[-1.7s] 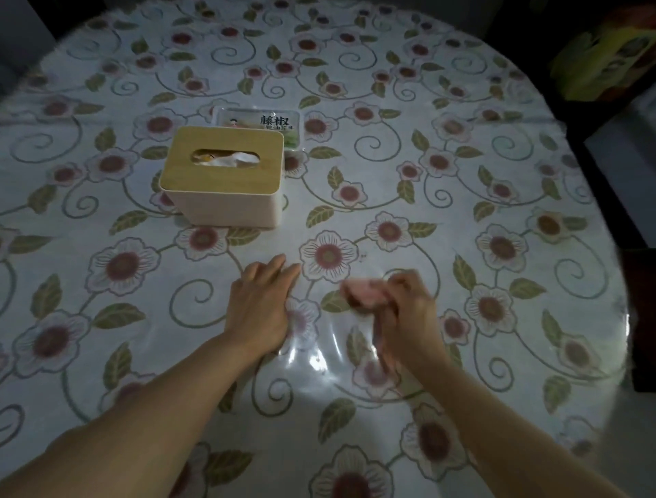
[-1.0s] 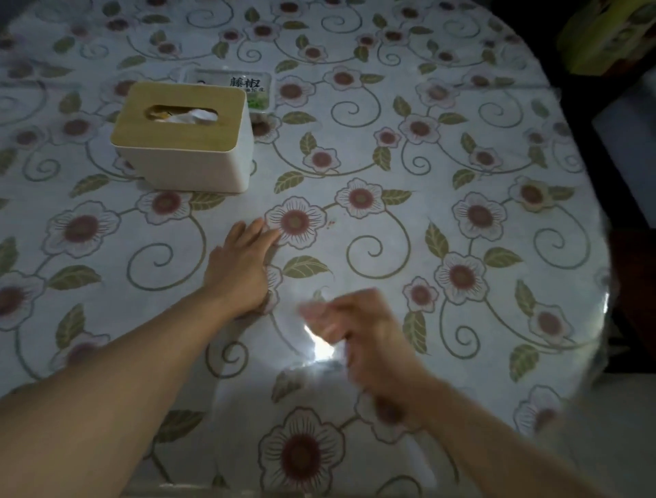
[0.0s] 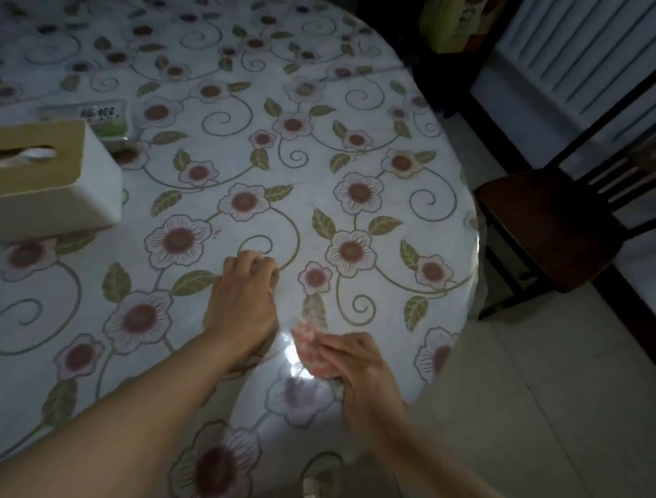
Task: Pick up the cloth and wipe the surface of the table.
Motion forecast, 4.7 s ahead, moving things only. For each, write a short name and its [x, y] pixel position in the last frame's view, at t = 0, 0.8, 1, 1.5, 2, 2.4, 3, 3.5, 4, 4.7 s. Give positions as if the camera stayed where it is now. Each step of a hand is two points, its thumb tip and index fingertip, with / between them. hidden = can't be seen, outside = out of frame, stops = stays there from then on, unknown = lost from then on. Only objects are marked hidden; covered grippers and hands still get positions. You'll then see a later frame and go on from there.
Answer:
pink cloth: [314, 351] [352, 218] [428, 164] [350, 188] [338, 181] [381, 113] [320, 127] [347, 81] [319, 79] [283, 84]
left hand: [264, 286]/[272, 268] [295, 211]/[303, 190] [321, 175]/[328, 146] [329, 165]/[338, 136] [314, 154]/[324, 138] [302, 140]/[308, 123] [281, 121]/[287, 104] [267, 110]/[269, 86] [259, 103]/[262, 80] [251, 90]/[248, 67]
right hand: [313, 365]/[301, 334] [368, 222]/[354, 205] [439, 163]/[423, 147] [346, 192]/[330, 180] [353, 195]/[330, 175] [378, 117]/[371, 114] [329, 122]/[324, 124] [365, 95]/[356, 70] [325, 68]/[318, 67] [294, 74]/[279, 81]

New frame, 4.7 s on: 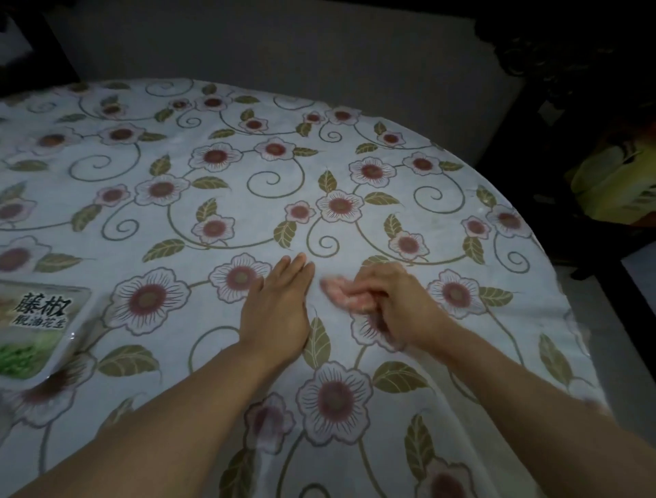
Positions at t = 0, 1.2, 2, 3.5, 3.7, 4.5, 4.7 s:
pink cloth: [351, 295] [393, 348] [372, 315] [440, 335] outside [350, 353] [205, 489]
left hand: [299, 291]/[309, 251] [283, 351]/[300, 304] [286, 310]/[295, 259] [324, 345]/[344, 297] [331, 348]/[347, 298] [164, 423]/[176, 356] [156, 417]/[170, 352]
right hand: [373, 287]/[345, 287] [417, 365]/[415, 363] [395, 291]/[376, 289] [454, 361]/[425, 339] outside [355, 363]/[344, 332] [209, 493]/[202, 495]

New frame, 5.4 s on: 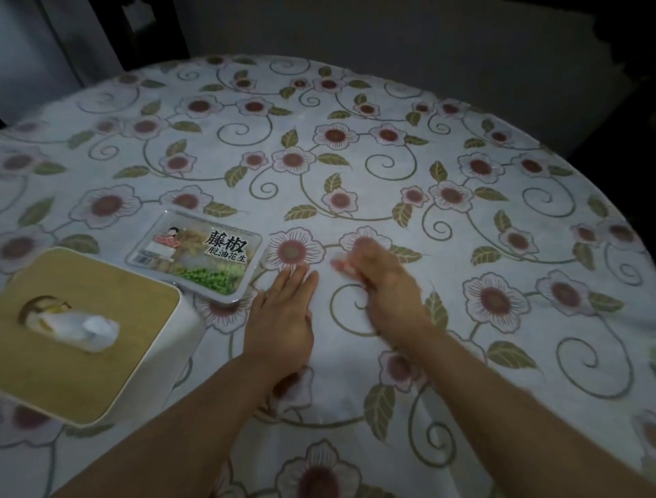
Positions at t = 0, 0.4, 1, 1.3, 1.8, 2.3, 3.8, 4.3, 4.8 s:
pink cloth: [357, 259] [371, 491] outside outside outside outside hidden hidden hidden
left hand: [303, 303]/[313, 260] [278, 374]/[300, 316] outside/[252, 450] outside outside outside unknown
right hand: [360, 272]/[345, 254] outside outside outside outside outside unknown

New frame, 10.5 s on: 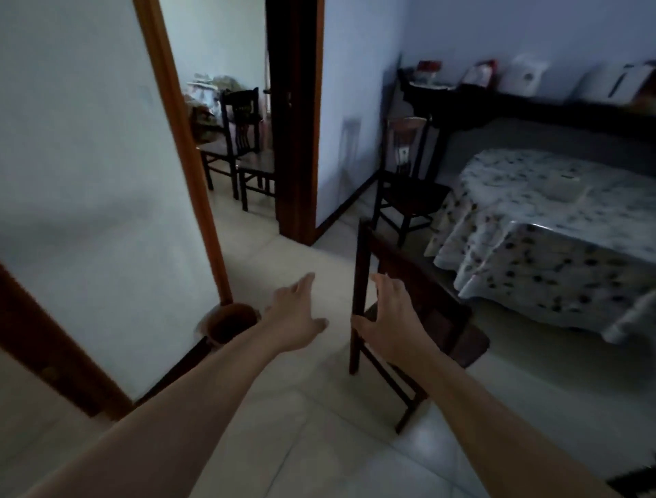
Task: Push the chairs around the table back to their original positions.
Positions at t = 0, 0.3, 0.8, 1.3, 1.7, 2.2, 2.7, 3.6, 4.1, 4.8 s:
dark wooden chair: [412, 323] [412, 323] [412, 323] [412, 314] [421, 298] [453, 274] [495, 242] [536, 218] [538, 224] [546, 218]
left hand: [329, 316]/[309, 266] [370, 288]/[362, 246] [384, 260]/[389, 229] [394, 254]/[397, 249] [422, 234]/[425, 225] [466, 208]/[468, 197] [510, 188]/[510, 178] [539, 185]/[537, 175] [532, 208]/[535, 196] [523, 208]/[537, 197]
right hand: [350, 312]/[370, 269] [390, 289]/[414, 256] [404, 272]/[428, 246] [401, 287]/[416, 278] [439, 241]/[451, 237] [488, 210]/[501, 209] [530, 191]/[542, 189] [560, 186]/[564, 182] [565, 201]/[569, 198] [577, 203]/[580, 201]

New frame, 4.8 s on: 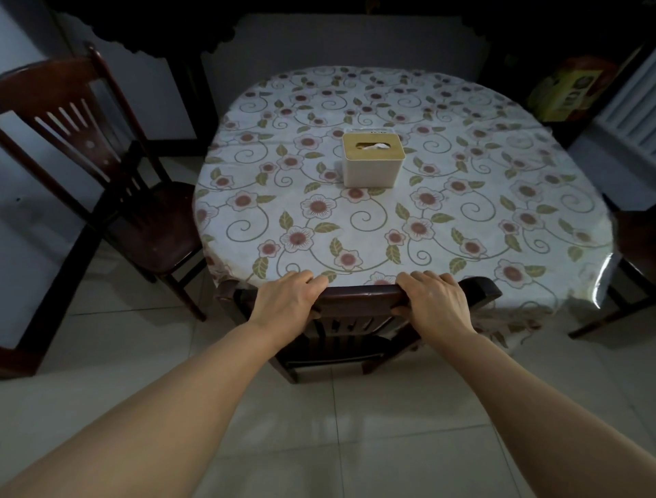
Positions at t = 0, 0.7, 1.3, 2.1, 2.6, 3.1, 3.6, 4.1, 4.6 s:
dark wooden chair: [346, 327] [344, 321] [220, 286] stops
dark wooden chair: [127, 203] [127, 203] [127, 203] [127, 203] [127, 203] [127, 203] [127, 203] [145, 192] [152, 197]
left hand: [290, 336]/[307, 305] [318, 303]/[312, 268] [149, 254]/[150, 200] outside outside outside [14, 59]/[29, 38] [49, 73]/[67, 67] [57, 69]/[68, 67]
right hand: [390, 296]/[396, 283] [387, 310]/[384, 252] [194, 261]/[207, 194] outside outside outside outside/[21, 52] [16, 76]/[46, 66] [20, 73]/[38, 69]

